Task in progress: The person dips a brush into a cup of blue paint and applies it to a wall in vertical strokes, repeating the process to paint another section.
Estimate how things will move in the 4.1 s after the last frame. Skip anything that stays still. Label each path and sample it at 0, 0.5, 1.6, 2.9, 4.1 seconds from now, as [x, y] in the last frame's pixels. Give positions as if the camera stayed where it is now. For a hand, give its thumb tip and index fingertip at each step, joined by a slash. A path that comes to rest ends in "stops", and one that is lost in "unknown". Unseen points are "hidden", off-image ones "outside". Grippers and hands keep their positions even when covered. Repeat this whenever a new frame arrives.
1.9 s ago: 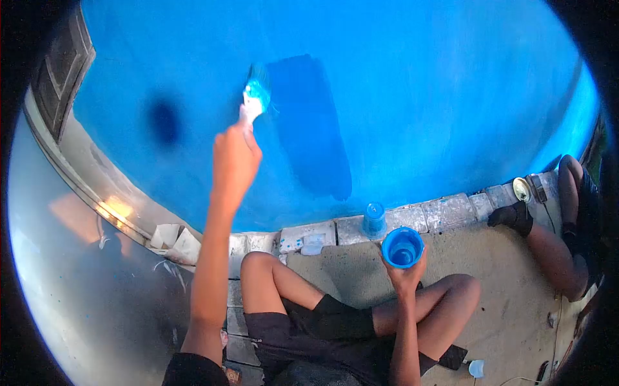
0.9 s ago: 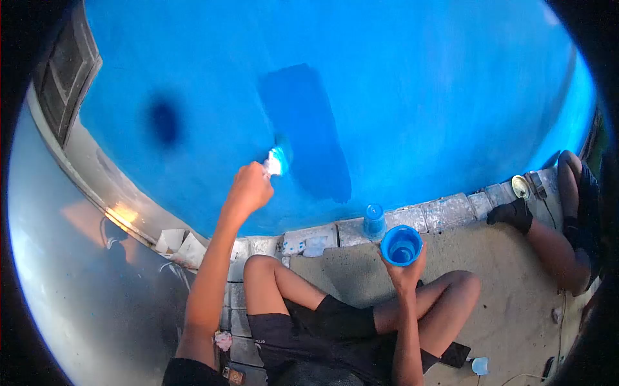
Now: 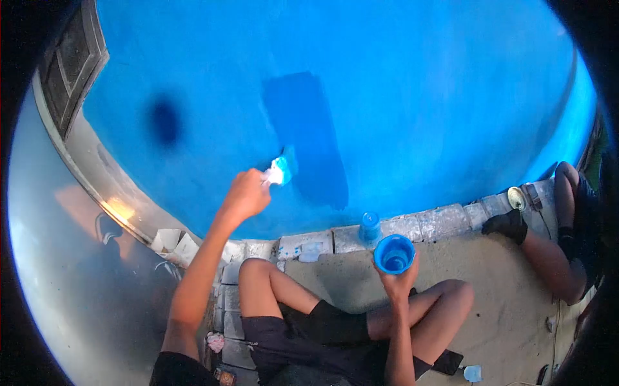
white-handled paintbrush: [276, 174] [258, 132] [278, 217] [268, 166] [235, 119]
left hand: [265, 181]/[262, 182] [255, 154]/[253, 156] [271, 223]/[268, 223] [263, 185]/[261, 182] [232, 139]/[230, 142]

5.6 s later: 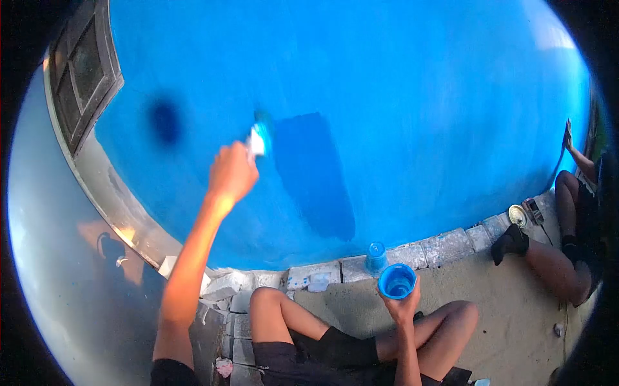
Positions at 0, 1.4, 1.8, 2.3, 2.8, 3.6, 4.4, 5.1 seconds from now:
white-handled paintbrush: [257, 140] [265, 164] [233, 81] [239, 109] [264, 150] [241, 87] [259, 90] [272, 125]
left hand: [251, 156]/[243, 158] [250, 171]/[244, 166] [222, 98]/[218, 96] [224, 120]/[222, 118] [250, 161]/[245, 158] [231, 107]/[230, 106] [250, 111]/[243, 111] [262, 138]/[253, 134]

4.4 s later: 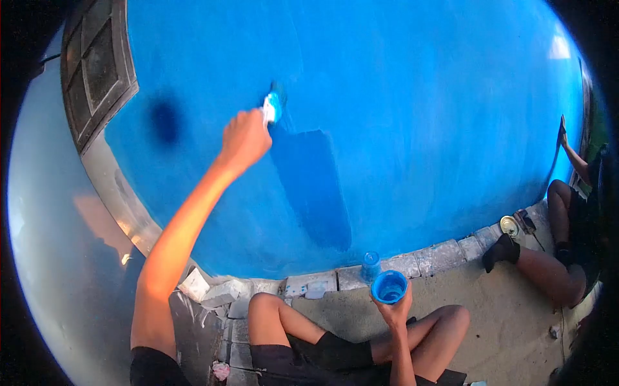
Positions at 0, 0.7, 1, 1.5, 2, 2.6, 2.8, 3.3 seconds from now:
white-handled paintbrush: [270, 108] [279, 140] [277, 145] [262, 71] [285, 155] [253, 76] [271, 131] [255, 77]
left hand: [262, 127]/[255, 126] [270, 151]/[263, 147] [269, 149]/[258, 141] [252, 78]/[249, 75] [274, 161]/[269, 155] [247, 96]/[241, 93] [267, 155]/[266, 148] [247, 82]/[236, 79]

